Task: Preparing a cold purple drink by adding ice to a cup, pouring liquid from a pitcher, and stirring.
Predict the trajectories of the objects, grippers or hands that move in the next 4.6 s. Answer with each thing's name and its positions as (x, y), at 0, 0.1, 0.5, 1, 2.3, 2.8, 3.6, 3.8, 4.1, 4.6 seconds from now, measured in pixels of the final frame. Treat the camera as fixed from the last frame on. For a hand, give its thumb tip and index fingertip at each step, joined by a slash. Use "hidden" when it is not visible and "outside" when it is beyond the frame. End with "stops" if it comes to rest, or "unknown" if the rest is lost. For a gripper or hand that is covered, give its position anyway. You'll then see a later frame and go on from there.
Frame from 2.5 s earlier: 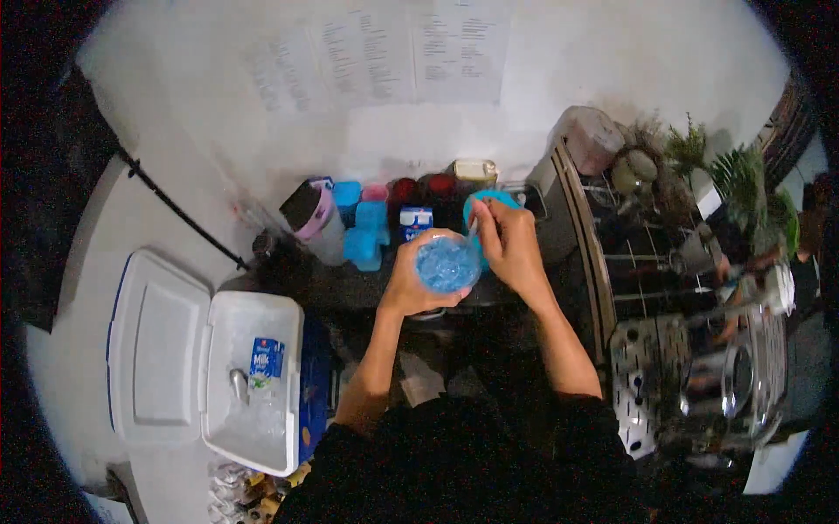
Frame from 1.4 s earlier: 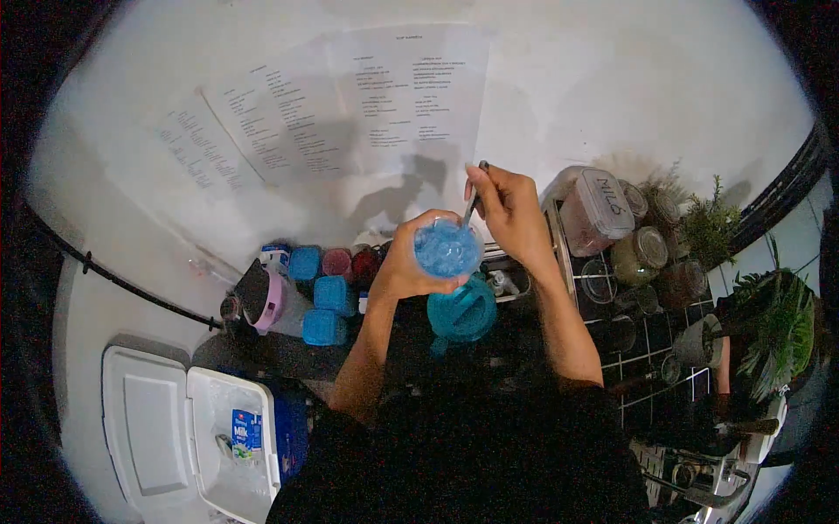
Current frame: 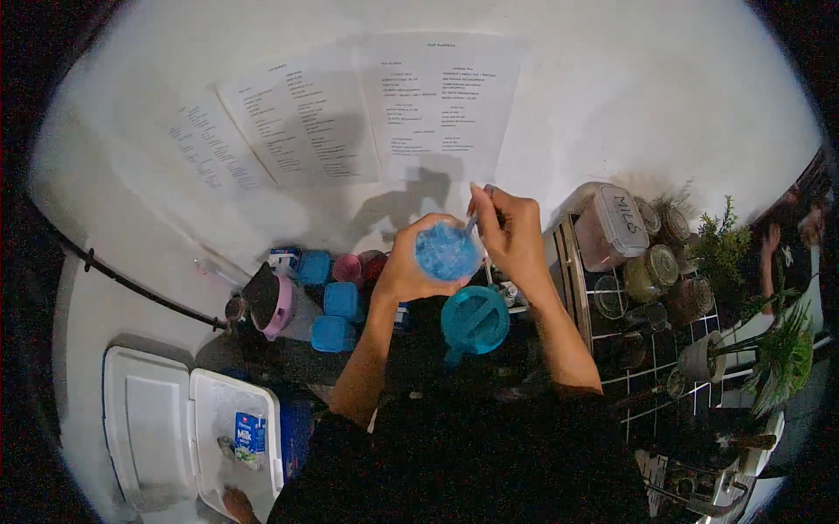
clear cup of iced blue drink: (447, 252) (449, 247) (477, 248) (517, 252) (545, 255) (553, 252) (561, 258) stops
long metal spoon: (472, 220) (471, 221) (507, 222) (550, 230) (574, 244) (581, 240) (592, 244) (591, 245) (595, 244) (596, 238)
left hand: (464, 282)/(458, 228) (469, 281)/(461, 228) (496, 277)/(491, 227) (531, 282)/(533, 233) (558, 288)/(561, 242) (564, 287)/(569, 240) (570, 289)/(573, 240) stops
right hand: (473, 195)/(476, 216) (475, 199)/(479, 216) (509, 197)/(511, 215) (559, 206)/(558, 222) (589, 220)/(585, 235) (596, 220)/(591, 236) (602, 224)/(596, 236) (604, 224)/(599, 238) (603, 226)/(597, 236) (608, 215)/(603, 229)

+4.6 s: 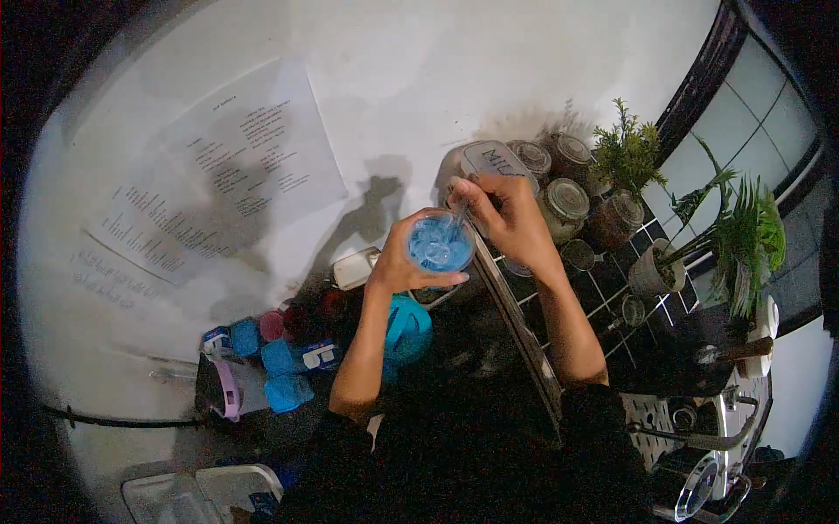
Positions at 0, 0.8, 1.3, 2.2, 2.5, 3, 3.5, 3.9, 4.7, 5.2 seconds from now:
long metal spoon: (460, 214) (459, 222) (472, 212) (464, 220) (472, 215) (471, 222) (473, 216) (467, 218) (468, 233) (476, 236)
left hand: (462, 279)/(447, 221) (467, 278)/(451, 220) (466, 281)/(455, 224) (468, 282)/(456, 226) (466, 286)/(458, 229) (470, 284)/(457, 228) (473, 286)/(464, 231) (473, 285)/(461, 228) (474, 296)/(469, 236) (474, 293)/(471, 235)
right hand: (461, 184)/(466, 200) (446, 204)/(471, 216) (466, 176)/(476, 203) (461, 187)/(467, 213) (472, 181)/(473, 207) (469, 191)/(471, 216) (471, 180)/(475, 203) (470, 200)/(475, 208) (477, 222)/(476, 227) (488, 223)/(482, 232)

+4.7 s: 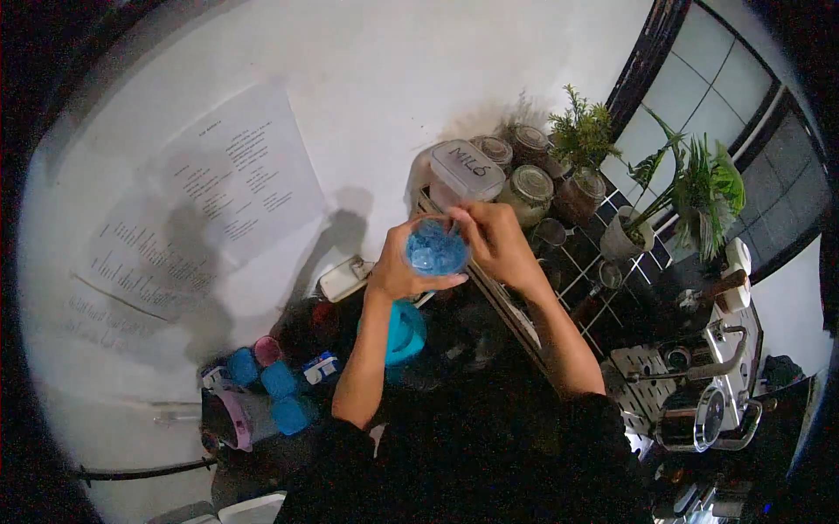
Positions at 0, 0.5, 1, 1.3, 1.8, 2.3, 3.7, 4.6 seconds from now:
clear cup of iced blue drink: (435, 246) (436, 248) (438, 252) (425, 258) (392, 287) (364, 333) (381, 512) outside
long metal spoon: (450, 225) (458, 227) (458, 235) (448, 242) (416, 265) (380, 305) outside outside
left hand: (463, 282)/(450, 229) (463, 280)/(452, 227) (463, 284)/(452, 232) (454, 289)/(440, 238) (425, 314)/(403, 263) (401, 351)/(367, 305) outside/(384, 495) outside
right hand: (457, 214)/(456, 219) (467, 213)/(462, 223) (465, 224)/(457, 227) (454, 226)/(454, 234) (416, 254)/(415, 260) (378, 292)/(383, 299) outside/(399, 520) outside

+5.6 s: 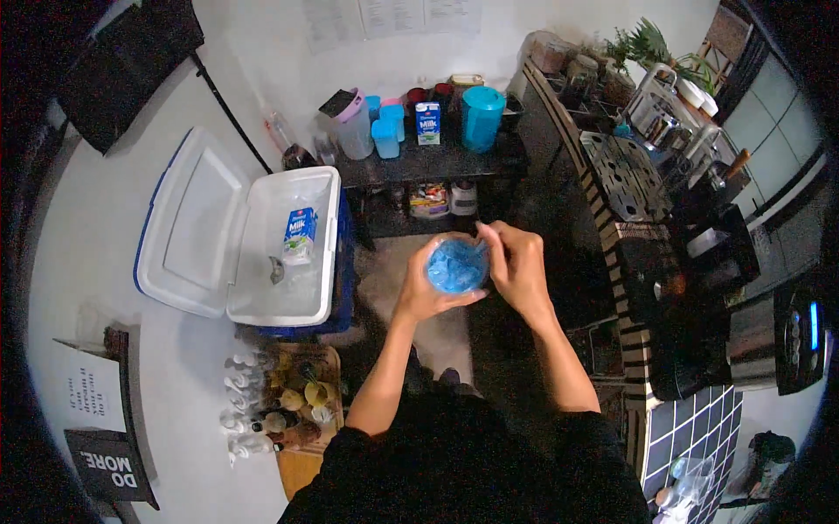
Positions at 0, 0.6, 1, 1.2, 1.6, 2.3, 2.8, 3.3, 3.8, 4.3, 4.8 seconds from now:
clear cup of iced blue drink: (456, 265) (457, 343) (467, 402) (489, 417) (521, 421) (521, 401) (542, 400) (606, 411) (657, 447) (688, 435) (690, 433)
long metal spoon: (480, 245) (489, 337) (498, 425) (529, 438) (559, 461) (600, 435) (610, 406) (662, 419) (696, 459) (706, 469) (706, 470)
left hand: (483, 294)/(468, 242) (477, 373)/(480, 315) (486, 428)/(495, 376) (508, 440)/(518, 390) (533, 444)/(545, 392) (534, 427)/(545, 374) (547, 428)/(570, 331) (596, 443)/(651, 341) (653, 471)/(682, 415) (684, 458)/(709, 410) (680, 456)/(708, 403)
right hand: (482, 228)/(483, 241) (498, 326)/(498, 334) (519, 405)/(531, 416) (559, 419)/(561, 429) (578, 453)/(577, 451) (660, 449)/(633, 441) (679, 436)/(654, 428) (714, 458)/(697, 449) (721, 496)/(714, 487) (718, 508)/(714, 496) (717, 509)/(712, 497)

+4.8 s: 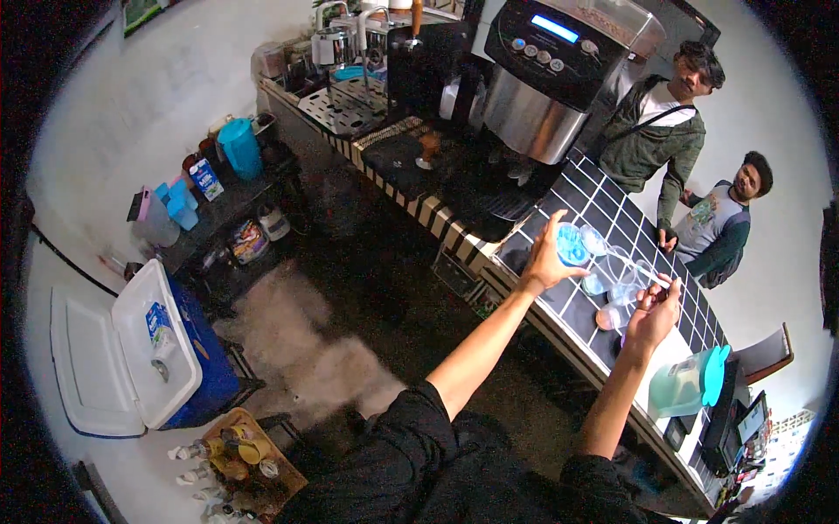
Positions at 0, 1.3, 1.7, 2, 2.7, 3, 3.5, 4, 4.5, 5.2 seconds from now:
long metal spoon: (624, 261) (679, 336) (685, 336) (672, 321) (180, 295) (120, 324) (126, 328) (172, 384) stops
clear cup with purple mix: (625, 339) (625, 339) (644, 336) (621, 371) (189, 365) (147, 369) (142, 343) (164, 383) stops
metal ice scoop: (161, 369) (161, 369) (161, 369) (161, 369) (161, 369) (161, 369) (161, 369) (174, 380) (144, 347) (160, 342)
left hand: (585, 273)/(563, 209) (624, 354)/(649, 333) (637, 361)/(648, 349) (611, 386)/(616, 374) (215, 357)/(161, 350) (163, 359)/(130, 352) (160, 333)/(139, 343) (178, 366)/(172, 395) (183, 373)/(175, 401) (181, 371)/(175, 394)
right hand: (681, 281)/(662, 277) (723, 370)/(710, 358) (727, 370)/(715, 360) (718, 346)/(705, 338) (200, 205)/(192, 238) (109, 261)/(119, 285) (127, 323)/(124, 326) (179, 383)/(178, 372) (147, 338)/(138, 333) (159, 335)/(156, 335)

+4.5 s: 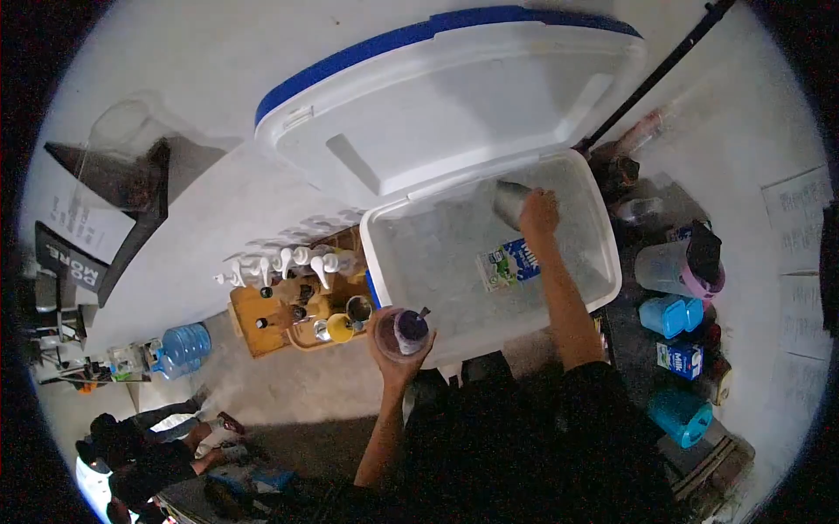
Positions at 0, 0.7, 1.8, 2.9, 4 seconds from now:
long metal spoon: (419, 318) (426, 315) (424, 318) (426, 310) (395, 306)
clear cup with purple mix: (402, 334) (410, 329) (411, 334) (410, 321) (384, 323)
metal ice scoop: (513, 203) (519, 217) (483, 225) (497, 221) (427, 242)
left hand: (434, 333)/(394, 310) (438, 327)/(407, 309) (439, 335)/(394, 313) (433, 331)/(391, 302) (416, 325)/(370, 301)
right hand: (527, 207)/(539, 189) (531, 210)/(534, 202) (498, 222)/(500, 208) (505, 225)/(506, 213) (448, 243)/(451, 229)

